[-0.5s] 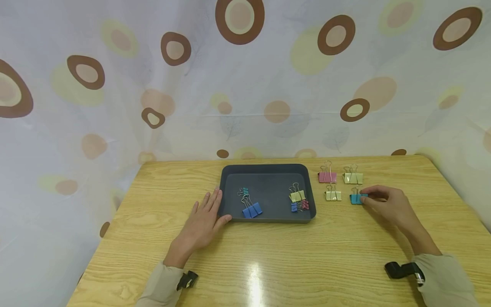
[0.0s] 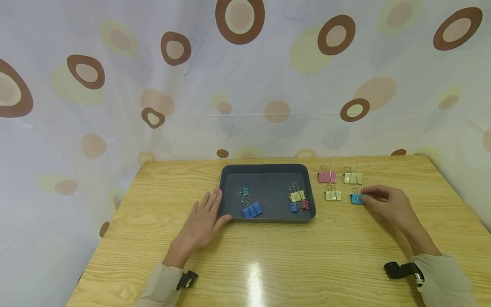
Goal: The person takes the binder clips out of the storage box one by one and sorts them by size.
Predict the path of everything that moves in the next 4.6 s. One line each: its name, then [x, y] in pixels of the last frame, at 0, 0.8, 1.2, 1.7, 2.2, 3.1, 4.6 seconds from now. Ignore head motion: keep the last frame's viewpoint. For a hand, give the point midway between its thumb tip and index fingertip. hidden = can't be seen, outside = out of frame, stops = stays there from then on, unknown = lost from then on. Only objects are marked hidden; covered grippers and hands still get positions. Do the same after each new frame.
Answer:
right hand: [362, 193] [357, 182] [337, 188] [313, 199] [294, 200] [262, 203] [259, 208]

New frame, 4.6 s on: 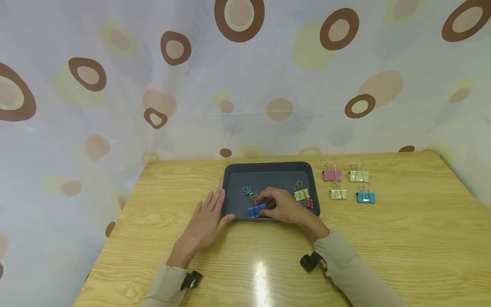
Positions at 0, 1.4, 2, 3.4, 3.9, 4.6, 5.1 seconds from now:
large blue binder clip: [257, 210] [280, 196] [302, 186] [359, 168] [372, 168] [387, 171] [387, 175]
right hand: [262, 208] [284, 193] [307, 184] [364, 167] [375, 166] [391, 168] [392, 173]

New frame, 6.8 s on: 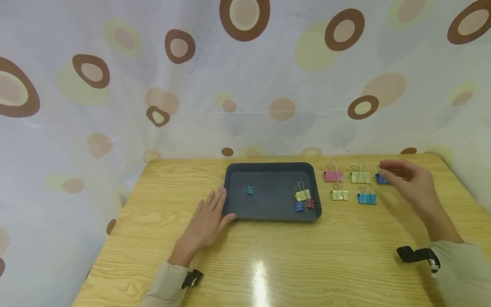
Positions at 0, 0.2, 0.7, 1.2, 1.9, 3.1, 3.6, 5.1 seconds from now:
medium yellow binder clip: [302, 195] [302, 195] [302, 195] [302, 195] [302, 195] [297, 197] [296, 199] [308, 186]
right hand: [380, 169] [372, 168] [351, 166] [327, 175] [309, 186] [296, 191] [296, 197] [307, 186]

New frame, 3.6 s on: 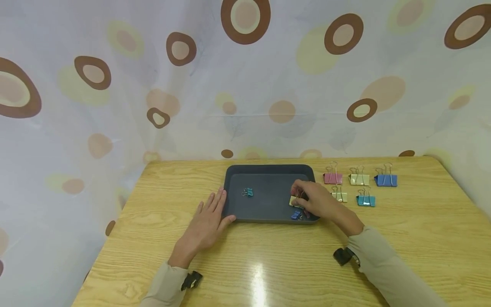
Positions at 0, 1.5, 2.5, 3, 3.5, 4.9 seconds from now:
medium yellow binder clip: [296, 200] [308, 188] [322, 186] [338, 184] [361, 186] [395, 200]
right hand: [296, 198] [307, 187] [327, 184] [343, 182] [366, 184] [401, 197]

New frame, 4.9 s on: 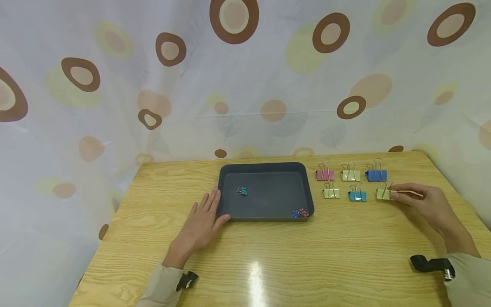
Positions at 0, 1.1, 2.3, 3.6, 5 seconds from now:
right hand: [391, 191] [389, 191] [371, 181] [304, 202] [293, 210]

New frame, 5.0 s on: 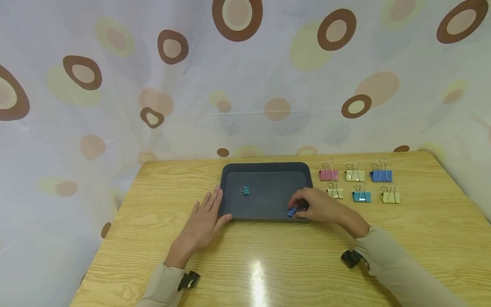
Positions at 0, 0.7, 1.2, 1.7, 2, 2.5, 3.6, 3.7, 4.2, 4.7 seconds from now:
small blue binder clip: [292, 211] [290, 208] [303, 196] [313, 200] [315, 202] [320, 202] [336, 211] stops
right hand: [296, 211] [295, 206] [306, 196] [316, 198] [319, 199] [326, 197] [340, 208] [341, 209] [343, 210] [345, 203]

